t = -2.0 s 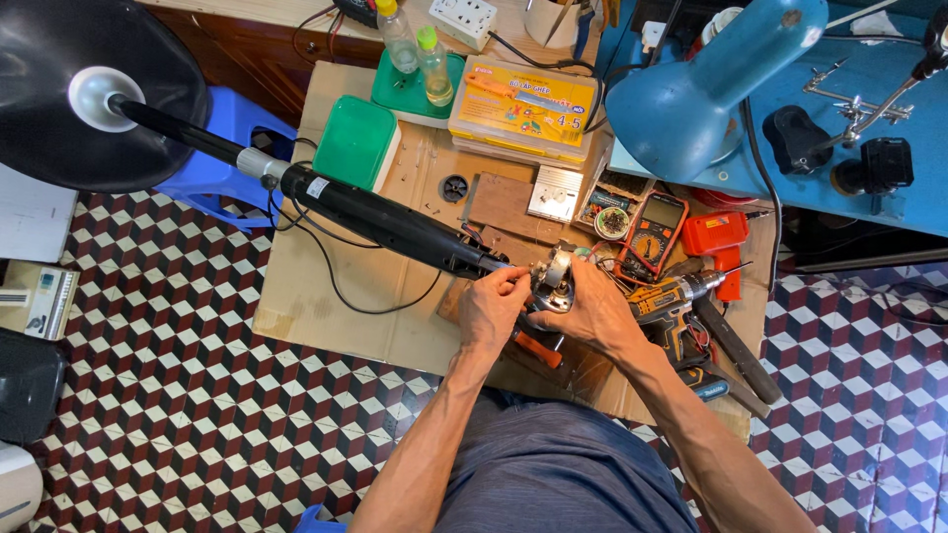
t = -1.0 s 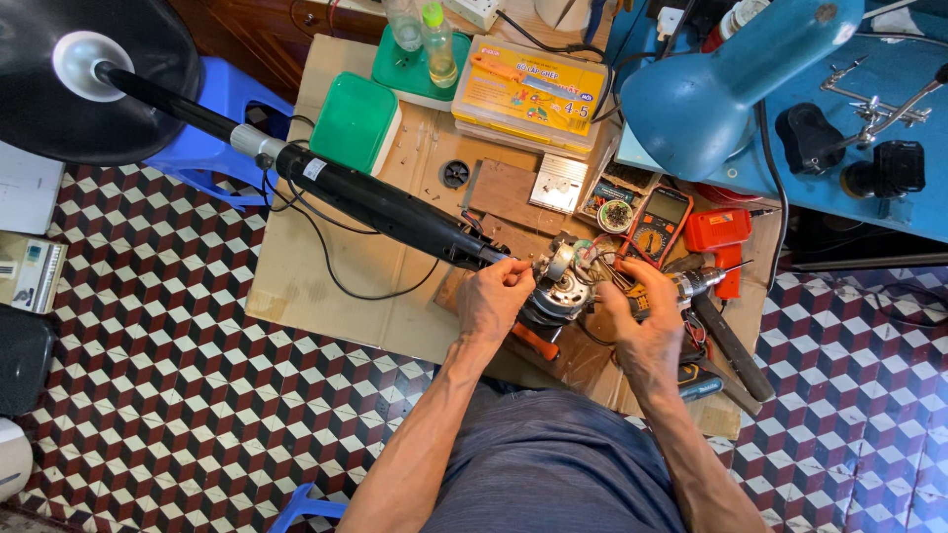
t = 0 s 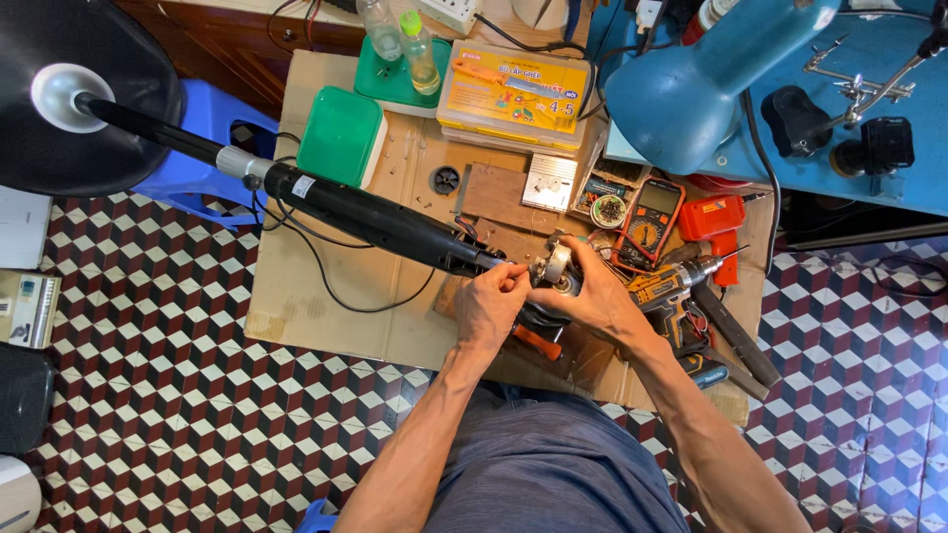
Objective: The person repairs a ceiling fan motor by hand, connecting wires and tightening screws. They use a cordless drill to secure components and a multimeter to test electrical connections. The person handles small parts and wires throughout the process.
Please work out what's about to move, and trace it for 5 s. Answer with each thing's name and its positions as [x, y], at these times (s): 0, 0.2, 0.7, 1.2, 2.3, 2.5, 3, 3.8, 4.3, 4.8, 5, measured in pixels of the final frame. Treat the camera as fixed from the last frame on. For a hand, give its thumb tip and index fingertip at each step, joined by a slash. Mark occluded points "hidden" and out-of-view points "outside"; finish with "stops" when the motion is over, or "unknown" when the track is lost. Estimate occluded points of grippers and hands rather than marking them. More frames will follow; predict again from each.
right hand: [537, 296]/[562, 241] [537, 285]/[556, 253] [540, 277]/[555, 262] [543, 270]/[552, 259] [545, 274]/[552, 257] [543, 277]/[551, 259] [544, 284]/[555, 254] [542, 290]/[538, 252] [536, 279]/[539, 256] stops

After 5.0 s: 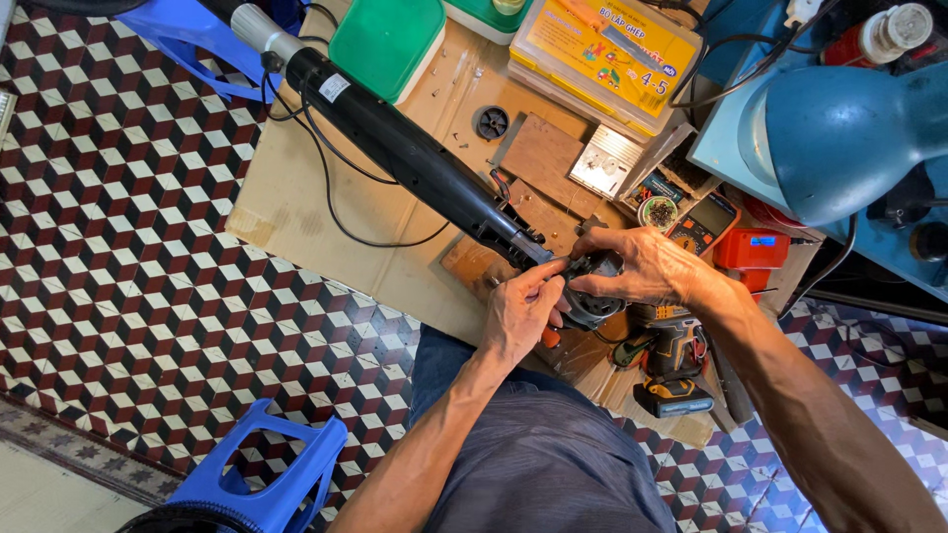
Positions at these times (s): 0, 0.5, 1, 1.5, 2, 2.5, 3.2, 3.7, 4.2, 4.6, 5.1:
silver fan motor: [591, 286] [591, 291] [588, 289] [565, 295] stops
small screw: hidden hidden hidden hidden hidden hidden [565, 252] [473, 301] [469, 276] [488, 277] [505, 267]
left hand: [559, 281]/[565, 261] [561, 280]/[569, 260] [563, 281]/[568, 257] [574, 143]/[579, 135] [579, 163]/[594, 153] [576, 160]/[572, 166] [547, 252]/[557, 241] [461, 297]/[483, 283] [448, 272]/[468, 260] [470, 272]/[486, 261] [490, 266]/[501, 257]
right hand: [581, 290]/[578, 257] [593, 307]/[611, 240] [592, 299]/[617, 239] [640, 252]/[673, 226] [658, 268]/[686, 266] [656, 282]/[684, 281] [581, 273]/[576, 263] [495, 315]/[490, 302] [486, 293]/[483, 287] [501, 288]/[495, 284] [517, 275]/[509, 271]

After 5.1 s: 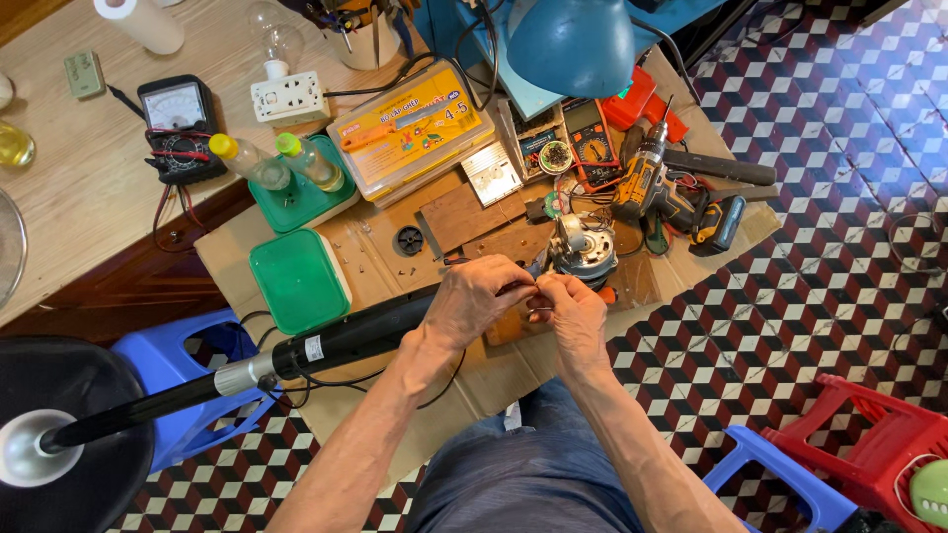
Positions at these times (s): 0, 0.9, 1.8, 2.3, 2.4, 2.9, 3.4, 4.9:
small screw: [536, 283] [540, 264] [539, 258] [539, 256] [540, 256] [543, 258] [545, 255] [533, 257]
left hand: [530, 293]/[529, 281] [532, 265]/[531, 256] [530, 259]/[531, 250] [532, 260]/[532, 250] [534, 261]/[534, 251] [537, 262]/[537, 251] [539, 259]/[540, 250] [529, 258]/[525, 253]
right hand: [547, 278]/[540, 282] [545, 291]/[539, 281] [550, 294]/[547, 286] [553, 295]/[549, 286] [552, 295]/[549, 287] [548, 297]/[548, 290] [547, 295]/[546, 288] [545, 306]/[541, 296]

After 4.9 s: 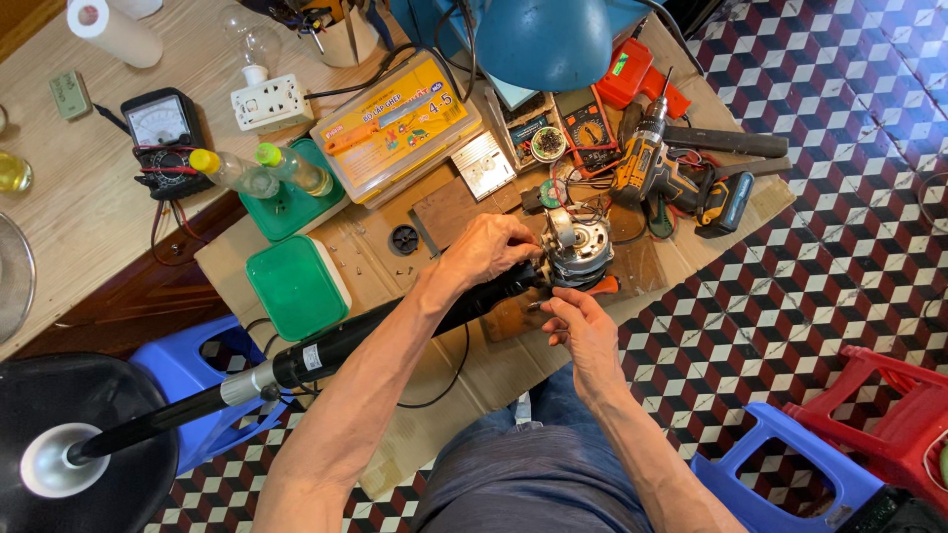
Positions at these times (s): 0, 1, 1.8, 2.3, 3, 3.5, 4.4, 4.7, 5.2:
crumpled white tissue: hidden hidden hidden hidden hidden [585, 151] [596, 127] [657, 148] hidden
left hand: [538, 254]/[534, 247] [536, 256]/[535, 246] [530, 258]/[532, 252] [462, 261]/[517, 259] [492, 270]/[486, 239] [479, 289]/[453, 272] [555, 214]/[532, 191] [676, 155]/[665, 126] [612, 161]/[633, 176]
right hand: [557, 302]/[553, 290] [554, 308]/[550, 297] [569, 315]/[565, 306] [626, 301]/[587, 293] [657, 200]/[624, 193] [600, 151]/[591, 151] [606, 117]/[609, 121] [684, 151]/[657, 158] [675, 159]/[639, 152]

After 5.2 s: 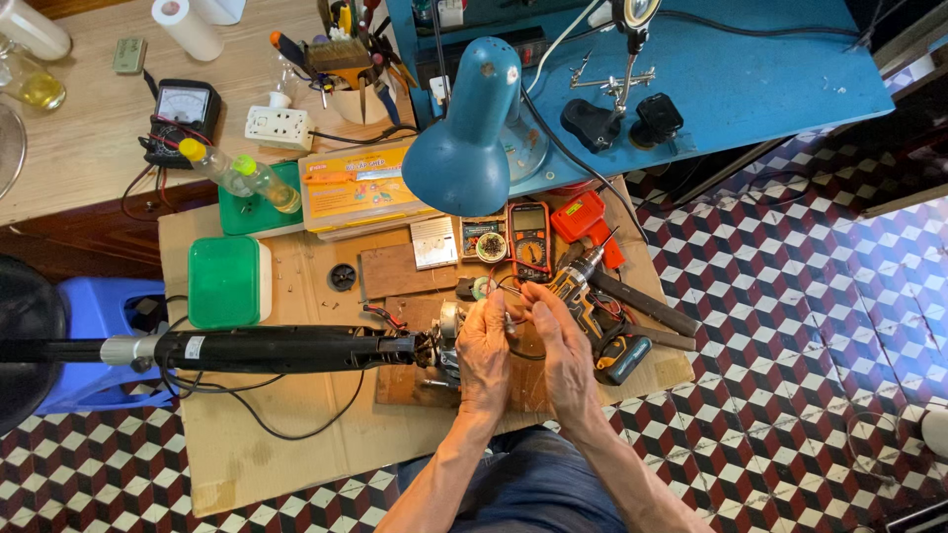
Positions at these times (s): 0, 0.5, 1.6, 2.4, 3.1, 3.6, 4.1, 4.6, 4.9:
silver fan motor: [449, 341] [449, 341] [449, 341] [449, 341] [449, 341] [449, 341] [458, 366] [455, 360] [441, 363]
yellow and black cordless drill: [584, 303] [584, 303] [598, 290] [585, 338] [207, 409] [244, 398] [238, 404] [229, 398] [232, 395]
left hand: [497, 294]/[518, 313] [459, 272]/[483, 244] [569, 290]/[549, 254] [569, 380]/[537, 354] [289, 386]/[329, 369] [308, 390]/[342, 380] [291, 390]/[331, 386] [281, 383]/[321, 392] [283, 384]/[323, 396]
right hand: [547, 314]/[533, 296] [504, 318]/[494, 279] [603, 333]/[625, 302] [579, 375]/[597, 356] [464, 415]/[472, 399] [378, 390]/[395, 359] [444, 395]/[478, 372] [427, 372]/[473, 338] [426, 373]/[457, 345]

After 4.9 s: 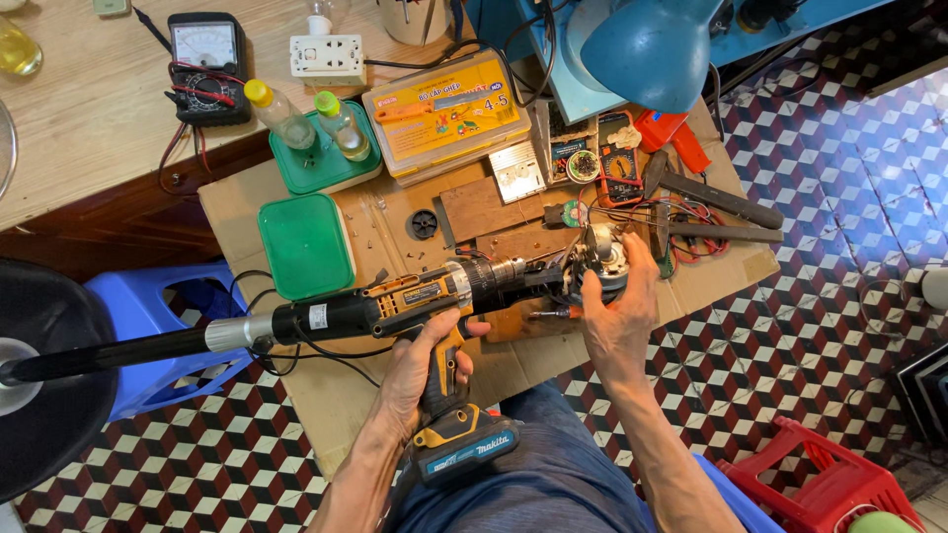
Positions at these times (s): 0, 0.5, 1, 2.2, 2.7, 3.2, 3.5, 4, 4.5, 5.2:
silver fan motor: [600, 262] [609, 260] [609, 260] [609, 260] [609, 260] [609, 260] [593, 272] [588, 273] stops
left hand: [449, 313]/[474, 323] [441, 293]/[468, 303] [434, 287]/[460, 298] [436, 283]/[468, 300] [437, 282]/[474, 311] [442, 284]/[482, 319] [443, 284]/[481, 316] [445, 288]/[467, 310] stops
right hand: [591, 273]/[626, 237] [575, 286]/[573, 274] [571, 288]/[559, 273] [568, 288]/[563, 276] [568, 291]/[563, 276] [653, 246]/[653, 232] [604, 232]/[591, 209] [609, 223]/[588, 215] stops

